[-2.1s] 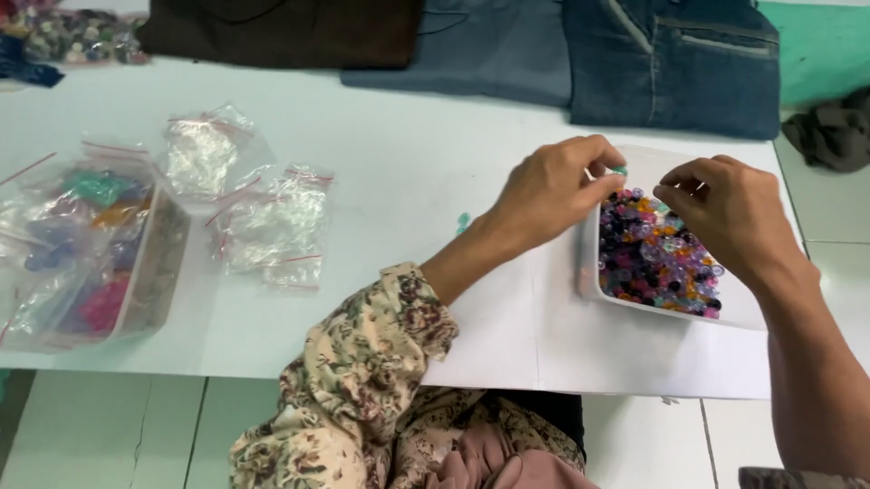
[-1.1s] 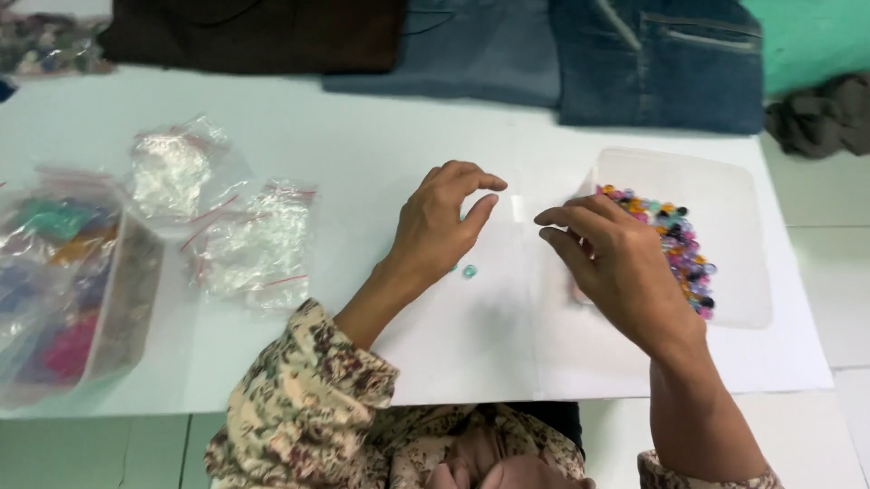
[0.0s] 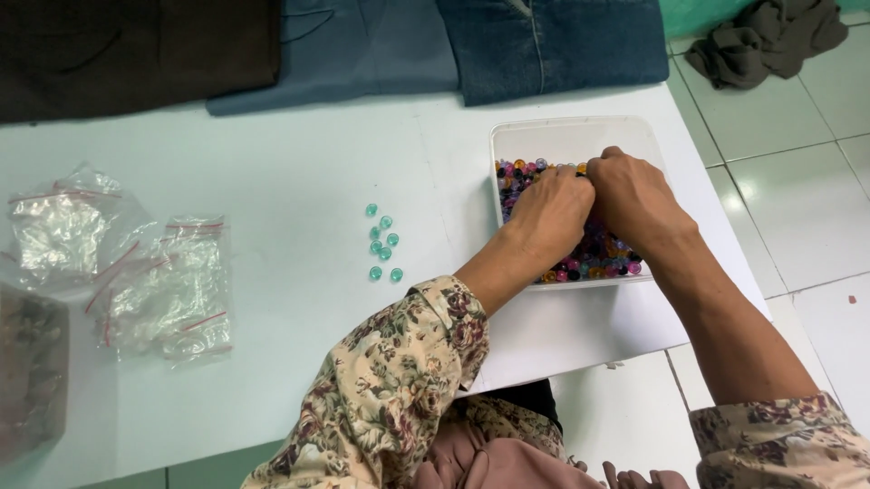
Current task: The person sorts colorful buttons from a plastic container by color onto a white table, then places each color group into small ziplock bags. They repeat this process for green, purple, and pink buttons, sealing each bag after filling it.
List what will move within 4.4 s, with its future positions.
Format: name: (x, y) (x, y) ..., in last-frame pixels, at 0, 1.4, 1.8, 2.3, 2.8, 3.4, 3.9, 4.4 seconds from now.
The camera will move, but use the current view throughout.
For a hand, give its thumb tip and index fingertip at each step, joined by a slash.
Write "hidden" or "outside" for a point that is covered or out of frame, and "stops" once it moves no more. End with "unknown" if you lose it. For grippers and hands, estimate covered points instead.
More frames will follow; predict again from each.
green button: hidden (483, 187) (380, 293) (383, 297) hidden hidden (375, 301) (375, 301)
green button: hidden (553, 187) (418, 291) (409, 297) (399, 299) stops
left hand: (570, 205)/(566, 206) (489, 204)/(479, 183) (377, 307)/(368, 286) (383, 309)/(371, 290) (369, 301)/(357, 284) (481, 257)/(480, 240) (552, 167)/(555, 181) (556, 163)/(556, 180)
right hand: (609, 193)/(603, 199) (550, 201)/(557, 191) (410, 299)/(404, 286) (396, 308)/(396, 292) (398, 306)/(397, 288) (563, 231)/(555, 209) (605, 175)/(599, 182) (598, 177)/(596, 183)

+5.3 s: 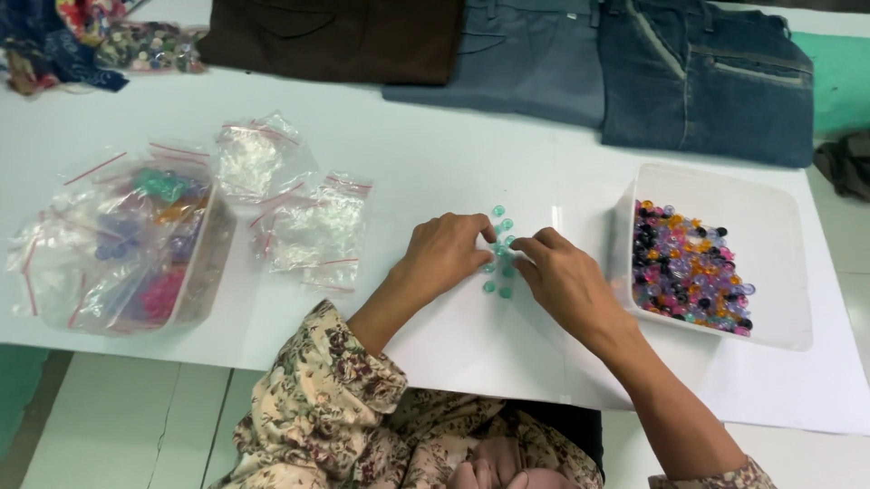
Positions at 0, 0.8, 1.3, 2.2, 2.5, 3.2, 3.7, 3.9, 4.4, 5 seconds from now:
small clear ziplock bag: (343, 215) (335, 217) (367, 217) (490, 214) (496, 219) (479, 210) (475, 205) (475, 209) (476, 214) (474, 206)
left hand: (483, 257)/(485, 243) (311, 245)/(309, 236) (363, 223)/(348, 196) (487, 213)/(482, 208) (497, 230)/(496, 203) (498, 243)/(499, 187) (494, 237)/(494, 184) (495, 240)/(495, 187) (498, 246)/(499, 191) (495, 238)/(493, 181)
right hand: (520, 260)/(515, 246) (353, 194)/(358, 174) (414, 196)/(409, 185) (499, 222)/(501, 207) (493, 232)/(494, 227) (529, 212)/(518, 198) (513, 224)/(511, 219) (514, 212)/(511, 203) (517, 213)/(513, 194) (510, 224)/(509, 208)

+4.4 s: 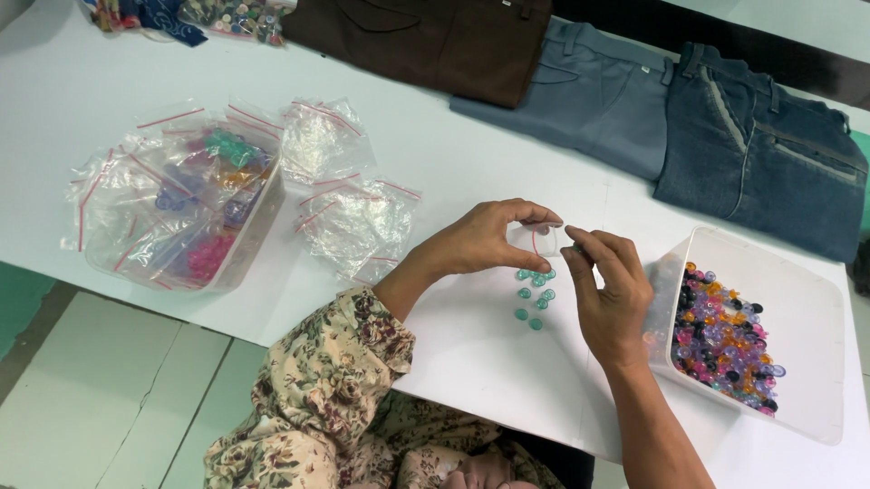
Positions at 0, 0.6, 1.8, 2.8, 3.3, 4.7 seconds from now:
small clear ziplock bag: (536, 239) (535, 231) (534, 242) (527, 217) (534, 234) (534, 229)
left hand: (551, 275)/(558, 220) (549, 266)/(554, 209) (553, 276)/(559, 222) (542, 247)/(544, 197) (549, 267)/(555, 215) (548, 260)/(553, 210)
right hand: (573, 246)/(575, 226) (559, 254)/(562, 239) (569, 251)/(564, 235) (518, 288)/(512, 278) (586, 249)/(584, 239) (557, 286)/(541, 267)

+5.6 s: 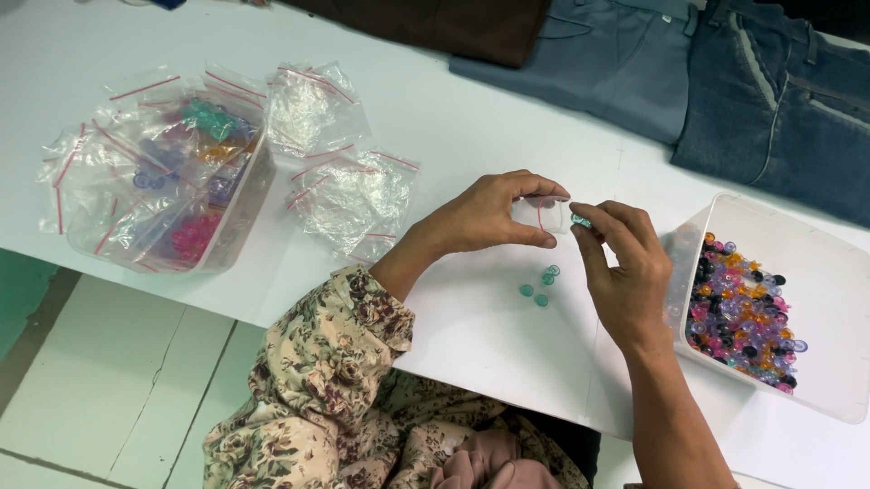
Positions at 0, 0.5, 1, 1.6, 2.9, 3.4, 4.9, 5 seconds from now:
small clear ziplock bag: (541, 213) (540, 216) (531, 173) (536, 187) (506, 150) (531, 197) (575, 204) (590, 200)
green button: (526, 289) (526, 289) (526, 289) (526, 289) (529, 291) (560, 254) hidden hidden
green button: (541, 299) (541, 299) (541, 299) (541, 299) (543, 299) (567, 256) hidden hidden
left hand: (555, 250)/(563, 194) (554, 254)/(564, 198) (544, 207)/(546, 153) (550, 217)/(554, 166) (526, 170)/(529, 121) (550, 227)/(562, 174) (565, 204)/(587, 189) (576, 243)/(575, 220)
right hand: (582, 223)/(577, 204) (581, 222)/(578, 200) (580, 251)/(549, 240) (559, 276)/(545, 262) (537, 308)/(532, 272) (556, 266)/(551, 246) (582, 225)/(578, 221) (594, 220)/(588, 213)

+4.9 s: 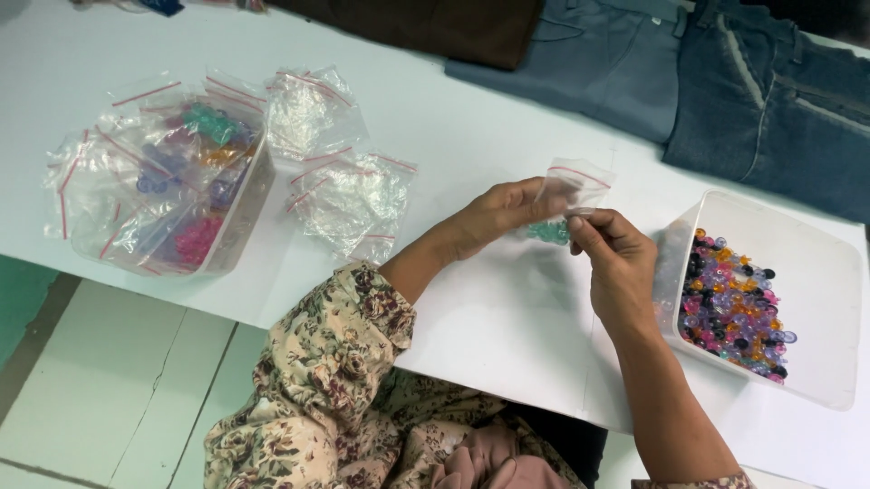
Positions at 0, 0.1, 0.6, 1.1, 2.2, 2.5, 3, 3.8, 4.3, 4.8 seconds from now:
small clear ziplock bag: (567, 201) (582, 197) (579, 204) (561, 216) (565, 199) (560, 202) (571, 213) (569, 210) (565, 218) (566, 220)
left hand: (557, 200)/(579, 187) (569, 239)/(568, 217) (565, 239)/(562, 220) (552, 255)/(551, 237) (550, 220)/(546, 213) (548, 214)/(542, 215) (554, 218)/(555, 223) (553, 215)/(551, 221) (561, 222)/(550, 216) (563, 228)/(548, 229)

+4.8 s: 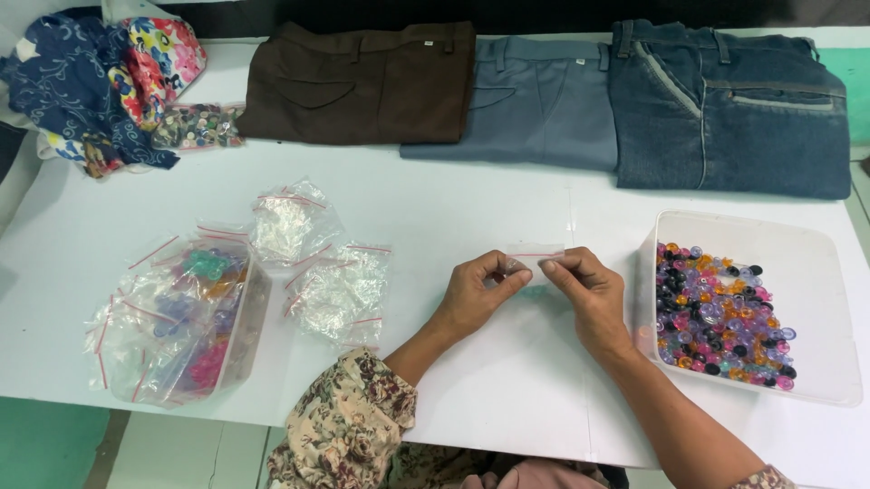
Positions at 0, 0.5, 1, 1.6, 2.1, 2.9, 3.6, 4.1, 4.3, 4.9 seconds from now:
small clear ziplock bag: (534, 268) (520, 266) (529, 266) (516, 286) (518, 286) (508, 282) (453, 288) (74, 338) (122, 314) (159, 290)
left hand: (532, 277)/(521, 278) (513, 260)/(509, 259) (526, 269)/(519, 271) (525, 280)/(526, 275) (518, 274)/(518, 275) (507, 260)/(511, 261) (436, 273)/(434, 271) (28, 335)/(24, 342) (84, 312)/(76, 317) (137, 277)/(101, 267)
right hand: (546, 262)/(544, 270) (517, 285)/(522, 288) (542, 265)/(537, 267) (538, 279)/(535, 274) (507, 303)/(508, 295) (504, 288)/(501, 300) (480, 292)/(471, 286) (147, 315)/(145, 287) (169, 300)/(144, 274) (270, 267)/(256, 241)

